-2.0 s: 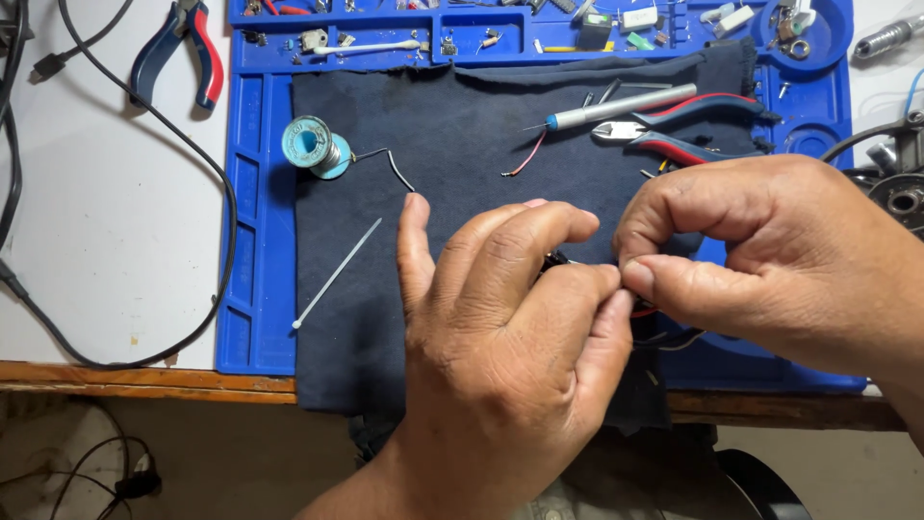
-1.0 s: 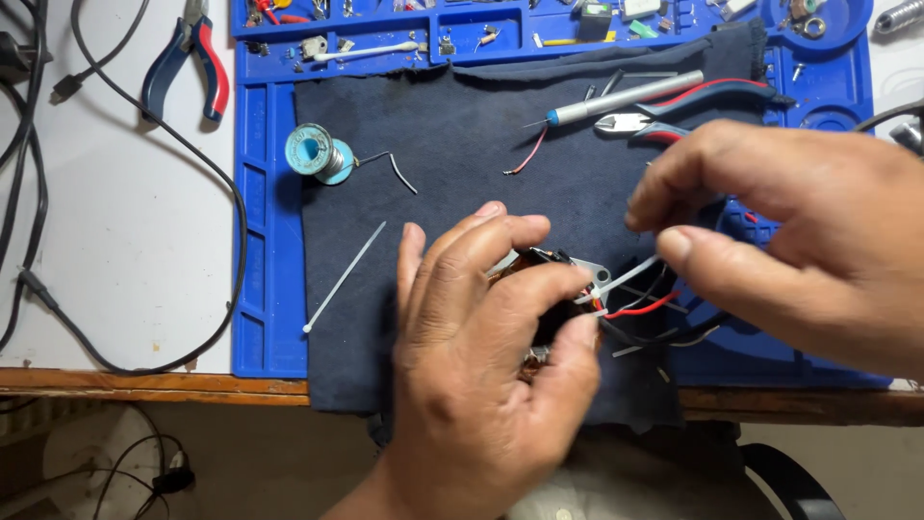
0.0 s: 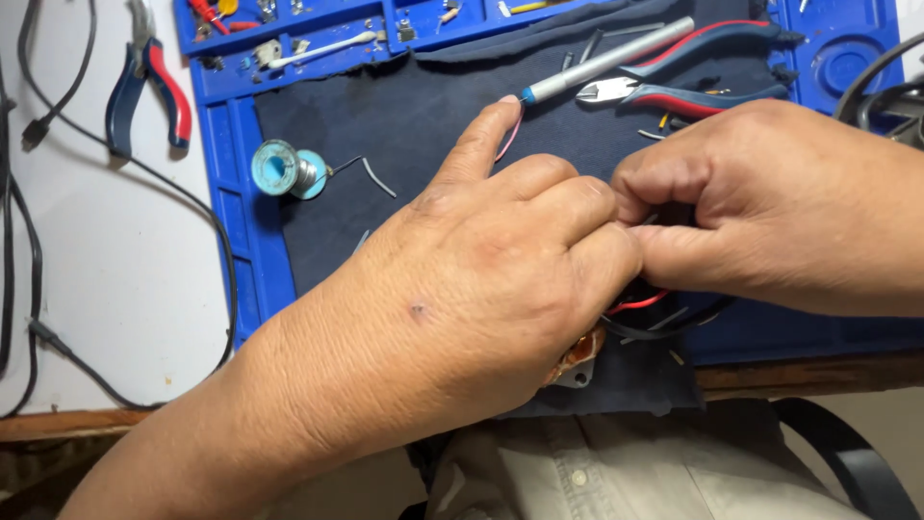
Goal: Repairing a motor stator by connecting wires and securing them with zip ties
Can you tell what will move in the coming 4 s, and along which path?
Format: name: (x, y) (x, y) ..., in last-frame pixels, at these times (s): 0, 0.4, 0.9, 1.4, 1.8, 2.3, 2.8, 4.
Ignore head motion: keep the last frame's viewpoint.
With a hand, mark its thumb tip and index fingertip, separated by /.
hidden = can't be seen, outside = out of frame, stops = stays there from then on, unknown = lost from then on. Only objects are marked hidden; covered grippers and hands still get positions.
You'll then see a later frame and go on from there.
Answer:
motor stator with copper windings and wires: (570, 339) (561, 333) (563, 339) (573, 332) (568, 331) (569, 321) (576, 328) (580, 321)
white zip tie: (625, 244) (635, 230) (645, 215) (643, 220) (637, 226) (629, 234) (612, 253) (628, 239)
left hand: (591, 283)/(614, 260) (569, 325)/(577, 271) (571, 285)/(601, 239) (552, 313)/(594, 272) (557, 317)/(589, 276) (549, 300)/(595, 267) (588, 276)/(611, 276) (578, 329)/(588, 274)
right hand: (620, 252)/(657, 267) (622, 257)/(650, 263) (625, 248)/(625, 277) (618, 258)/(625, 275) (612, 276)/(641, 265) (622, 252)/(634, 270) (611, 274)/(650, 268) (632, 264)/(658, 284)

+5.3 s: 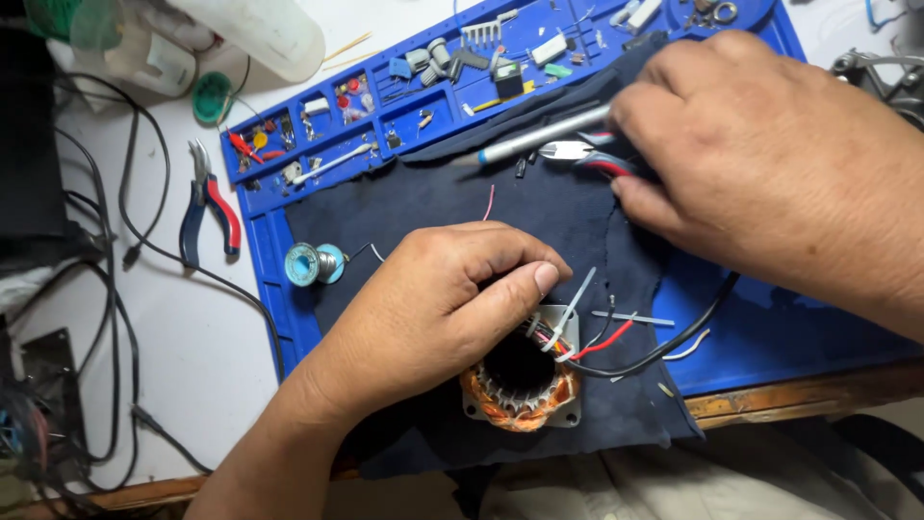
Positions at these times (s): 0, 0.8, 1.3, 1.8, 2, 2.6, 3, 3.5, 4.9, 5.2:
motor stator with copper windings and wires: (521, 370) (522, 372) (526, 377) (524, 376) (523, 373) (521, 362) (520, 360) (522, 354) (546, 355) (541, 334)
red and blue side cutters: (595, 153) (634, 301) (634, 308) (627, 303) (627, 303) (630, 296) (620, 299) (641, 183) (544, 208) (544, 208)
left hand: (553, 273)/(565, 288) (554, 282)/(600, 288) (561, 287)/(606, 291) (558, 287)/(608, 288) (550, 288)/(610, 286) (548, 279)/(606, 274) (540, 283)/(607, 278) (518, 222)/(551, 201) (534, 279)/(522, 291) (524, 271)/(513, 266)
right hand: (618, 188)/(649, 128) (681, 317)/(683, 322) (695, 309)/(722, 319) (657, 335)/(693, 359) (652, 329)/(700, 340) (633, 340)/(700, 335) (621, 348)/(681, 352) (661, 184)/(742, 173) (556, 308)/(589, 312) (546, 298)/(587, 305)

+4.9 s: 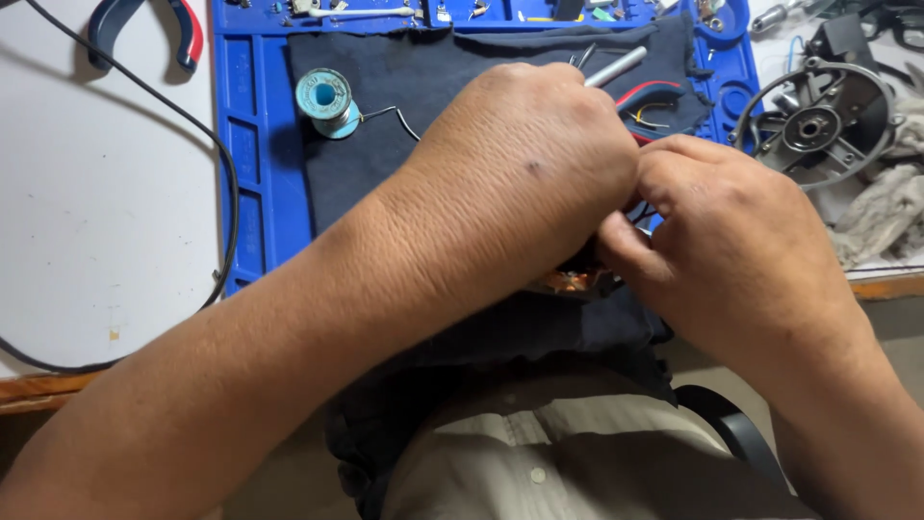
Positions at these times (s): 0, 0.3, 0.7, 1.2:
motor stator with copper windings and wires: (575, 267) (567, 250) (565, 235) (565, 240)
left hand: (578, 194)/(569, 201) (569, 185)/(558, 179) (535, 162)/(536, 166) (536, 174)/(528, 169)
right hand: (609, 214)/(638, 220) (598, 206)/(623, 223) (600, 196)/(602, 158) (579, 181)/(581, 162)

